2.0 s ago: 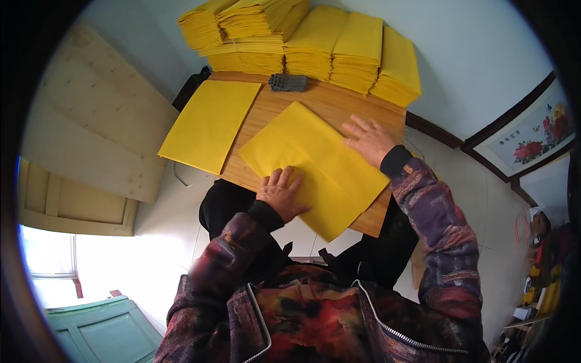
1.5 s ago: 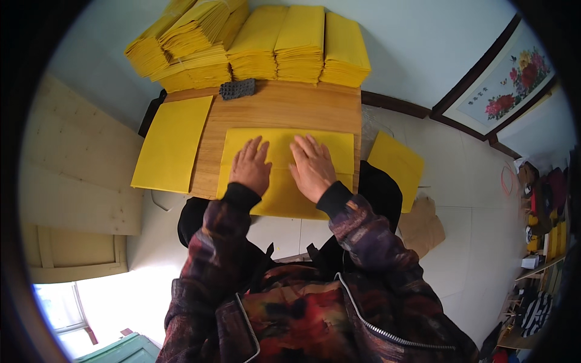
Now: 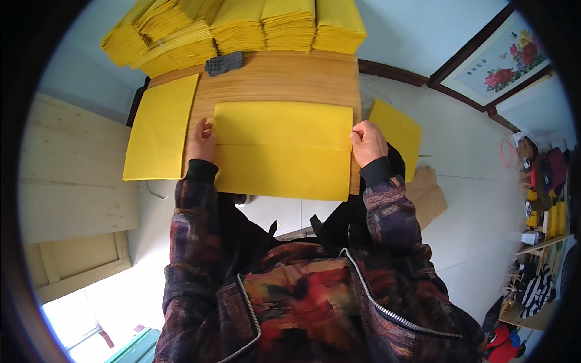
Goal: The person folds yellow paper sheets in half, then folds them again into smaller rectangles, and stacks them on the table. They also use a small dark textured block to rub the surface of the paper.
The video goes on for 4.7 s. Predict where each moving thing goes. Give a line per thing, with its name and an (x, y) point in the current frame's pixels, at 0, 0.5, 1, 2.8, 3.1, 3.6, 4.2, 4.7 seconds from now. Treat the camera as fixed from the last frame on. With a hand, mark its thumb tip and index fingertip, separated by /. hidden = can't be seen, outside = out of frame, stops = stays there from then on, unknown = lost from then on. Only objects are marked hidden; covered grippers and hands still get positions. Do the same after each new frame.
yellow paper sheet: (283, 150) (276, 149) (277, 150) (287, 140) stops
left hand: (213, 133)/(207, 119) (294, 130)/(284, 105) (237, 120)/(225, 100) (223, 165)/(225, 159) (222, 151)/(220, 153) (220, 151)/(215, 156) (224, 154)/(214, 141) (229, 154)/(223, 146)
right hand: (354, 134)/(358, 131) (304, 132)/(307, 110) (298, 137)/(305, 110) (357, 157)/(352, 145) (355, 140)/(353, 135) (354, 144)/(363, 129) (359, 143)/(364, 129) (360, 145)/(364, 131)

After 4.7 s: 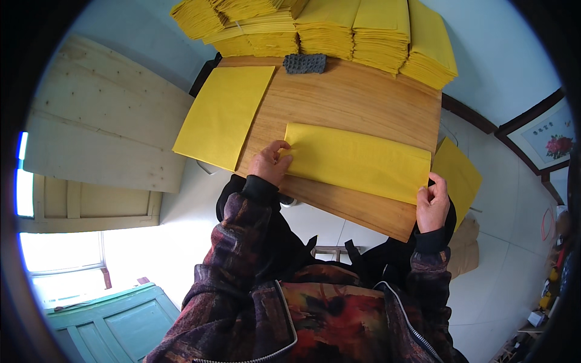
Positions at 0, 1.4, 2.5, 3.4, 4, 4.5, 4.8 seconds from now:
yellow paper sheet: (357, 162) (357, 161) (356, 162) (346, 152) (354, 158) stops
left hand: (290, 159)/(286, 149) (283, 157)/(283, 147) (287, 158)/(286, 147) (398, 166)/(388, 138) (319, 154)/(300, 129) (312, 155)/(296, 131) (313, 153)/(297, 129)
right hand: (422, 189)/(429, 175) (417, 190)/(423, 179) (404, 172)/(415, 160) (406, 167)/(412, 144) (354, 162)/(361, 141) (364, 173)/(390, 146) (407, 181)/(431, 158)

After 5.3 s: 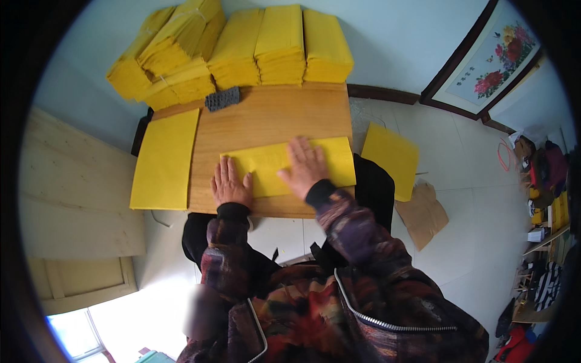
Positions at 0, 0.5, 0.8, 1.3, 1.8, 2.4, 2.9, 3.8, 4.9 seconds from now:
yellow paper sheet: (287, 168) (284, 164) (290, 168) (292, 166) (289, 164) (309, 194) (313, 196) (294, 183) (278, 185)
left hand: (248, 176)/(228, 159) (325, 163)/(315, 142) (260, 167)/(242, 150) (244, 173)/(228, 156) (242, 170)/(226, 155) (243, 223)/(239, 217) (271, 228)/(270, 229) (251, 201)/(252, 188) (280, 221)/(285, 220)
right hand: (282, 171)/(291, 144) (329, 163)/(340, 137) (330, 163)/(341, 137) (243, 182)/(248, 157) (341, 159)/(357, 137) (315, 236)/(320, 233) (318, 222)/(325, 219) (306, 256)/(295, 239) (326, 228)/(328, 216)

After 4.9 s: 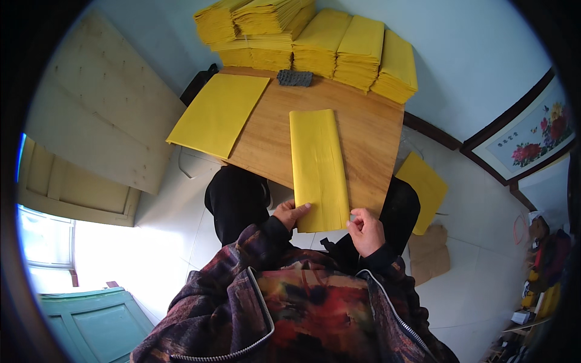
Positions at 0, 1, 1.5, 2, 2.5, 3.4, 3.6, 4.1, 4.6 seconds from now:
yellow paper sheet: (320, 170) (323, 162) (329, 145) (327, 150) (336, 158) (348, 175) (349, 175) (412, 83) (399, 55)
left hand: (309, 203)/(312, 204) (285, 176)/(285, 165) (297, 165)/(289, 142) (298, 168)/(290, 144) (303, 179)/(297, 155) (318, 200)/(313, 190) (325, 198)/(324, 182) (394, 101)/(393, 84) (390, 61)/(383, 52)
right hand: (348, 223)/(353, 214) (319, 240)/(319, 234) (296, 153)/(298, 135) (369, 138)/(381, 123) (320, 230)/(322, 223) (353, 214)/(355, 203) (355, 218)/(354, 207) (426, 121)/(423, 111) (412, 73)/(410, 69)

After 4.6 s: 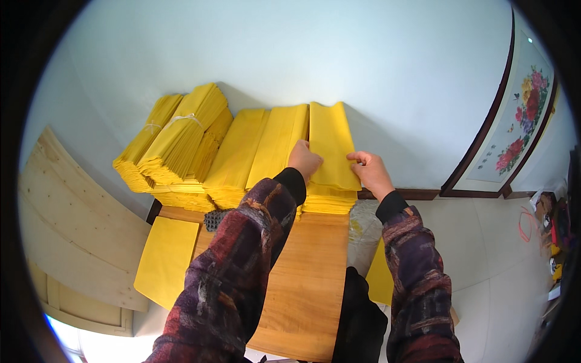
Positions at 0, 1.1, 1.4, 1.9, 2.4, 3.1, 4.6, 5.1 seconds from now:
yellow paper sheet: (330, 145) (328, 154) (328, 155) (329, 153) (327, 155) (318, 151) (311, 142) (311, 142)
left hand: (321, 158)/(312, 146) (323, 168)/(322, 150) (325, 170)/(324, 155) (327, 170)/(327, 156) (232, 287)/(232, 269) (198, 330)/(191, 317) (201, 331)/(188, 314) (203, 331)/(190, 317)
right hand: (351, 164)/(348, 157) (346, 172)/(346, 166) (343, 180)/(345, 169) (333, 181)/(334, 167) (351, 199)/(356, 189) (331, 174)/(331, 161) (314, 204)/(312, 193) (262, 329)/(255, 311)

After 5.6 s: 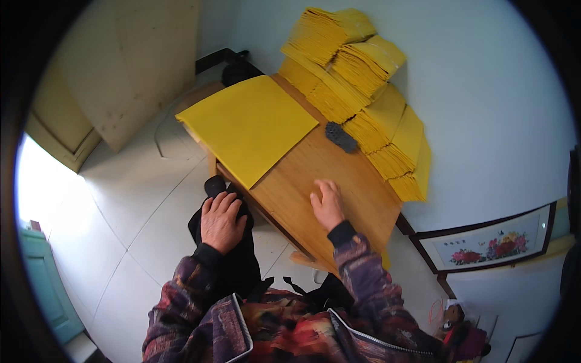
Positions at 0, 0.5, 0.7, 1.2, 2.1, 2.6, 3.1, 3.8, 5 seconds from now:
left hand: (243, 219)/(239, 202) (243, 221)/(240, 204) (242, 221)/(238, 203) (213, 164)/(218, 139) (219, 163)/(232, 145) (227, 151)/(234, 147) (226, 143)/(230, 151) stops
right hand: (315, 194)/(319, 182) (334, 153)/(344, 144) (328, 151)/(335, 139) (275, 174)/(265, 156) (275, 164)/(275, 160) (275, 160)/(279, 159) (272, 165)/(277, 141) (273, 162)/(282, 163) (272, 160)/(274, 142)

